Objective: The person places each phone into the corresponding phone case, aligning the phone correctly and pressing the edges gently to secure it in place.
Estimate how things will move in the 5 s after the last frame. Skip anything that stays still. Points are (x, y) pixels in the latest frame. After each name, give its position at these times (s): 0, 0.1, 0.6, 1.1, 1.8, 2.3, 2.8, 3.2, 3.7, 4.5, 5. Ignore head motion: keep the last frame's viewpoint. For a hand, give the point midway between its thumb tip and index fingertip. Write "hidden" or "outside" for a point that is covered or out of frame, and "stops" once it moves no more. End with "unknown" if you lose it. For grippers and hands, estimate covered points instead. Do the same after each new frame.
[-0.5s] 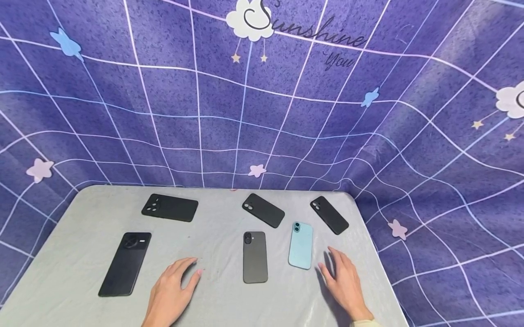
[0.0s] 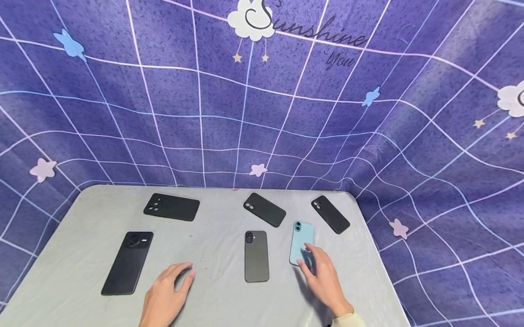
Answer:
left hand: (187, 269) (184, 268) (157, 265) (127, 262) (108, 259) (110, 254) (110, 252) (114, 251) (115, 255) (117, 262) (116, 264)
right hand: (296, 253) (290, 252) (267, 242) (249, 237) (215, 230) (201, 222) (191, 212) (180, 195) (173, 193) (169, 202) (170, 206)

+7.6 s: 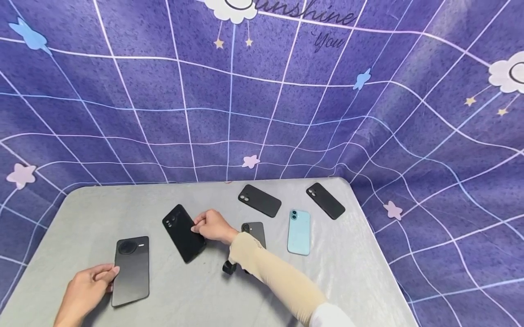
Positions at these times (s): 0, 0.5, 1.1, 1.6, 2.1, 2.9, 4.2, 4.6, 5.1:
large dark gray phone with round camera: (131, 271) (135, 271) (146, 269) (153, 266) (153, 268) (166, 260) (170, 259) stops
large black phone case with four camera holes: (184, 233) (190, 244) (189, 251) (179, 252) (172, 255) (168, 257) (171, 255) stops
left hand: (110, 265) (112, 267) (123, 264) (134, 259) (141, 257) (144, 255) (146, 255) (154, 255) (156, 255)
right hand: (187, 228) (193, 239) (194, 246) (184, 249) (178, 252) (174, 254) (178, 253) stops

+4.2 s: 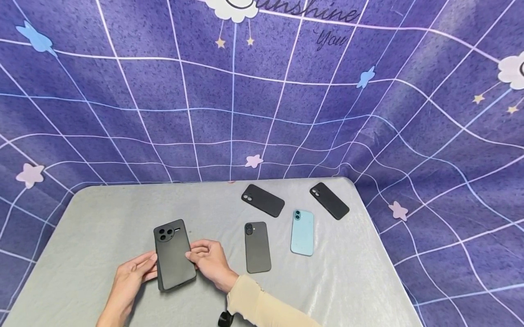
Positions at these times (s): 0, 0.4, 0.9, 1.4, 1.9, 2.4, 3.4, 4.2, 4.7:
large dark gray phone with round camera: (174, 258) (174, 257) (175, 258) (175, 257) (176, 256) (179, 257) (181, 265) (181, 282) (182, 283)
large black phone case with four camera holes: (174, 254) (175, 255) (176, 255) (175, 254) (176, 254) (179, 255) (181, 264) (181, 281) (182, 282)
left hand: (150, 253) (158, 253) (160, 254) (159, 253) (161, 253) (160, 257) (146, 254) (152, 259) (158, 262)
right hand: (181, 252) (181, 253) (182, 254) (182, 252) (180, 251) (181, 250) (183, 257) (183, 270) (183, 272)

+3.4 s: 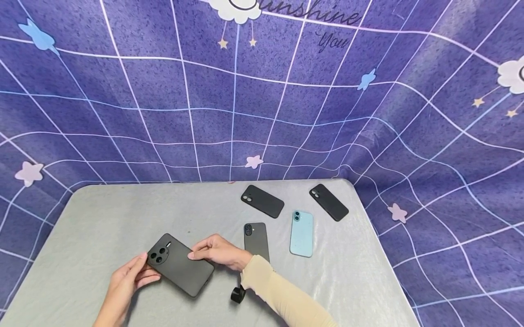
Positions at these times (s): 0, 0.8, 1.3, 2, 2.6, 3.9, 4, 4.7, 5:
large dark gray phone with round camera: (180, 265) (180, 282) (181, 283) (180, 277) (179, 269) (175, 266) stops
large black phone case with four camera holes: (180, 264) (180, 281) (181, 282) (180, 275) (179, 266) (175, 264) stops
left hand: (145, 254) (151, 259) (157, 262) (151, 260) (147, 259) (140, 257) stops
right hand: (182, 257) (183, 271) (182, 272) (182, 261) (187, 246) stops

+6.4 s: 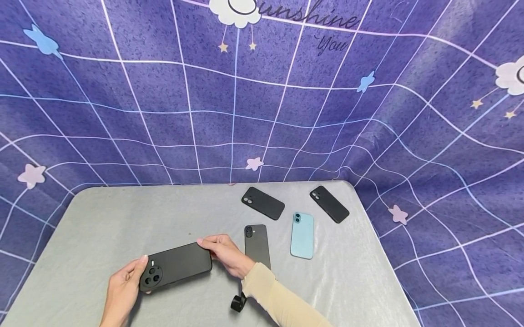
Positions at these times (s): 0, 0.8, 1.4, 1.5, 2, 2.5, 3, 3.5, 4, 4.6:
large dark gray phone with round camera: (176, 268) (182, 260) (183, 260) (183, 260) (179, 256) stops
large black phone case with four camera holes: (176, 266) (182, 258) (183, 258) (183, 258) (179, 254) stops

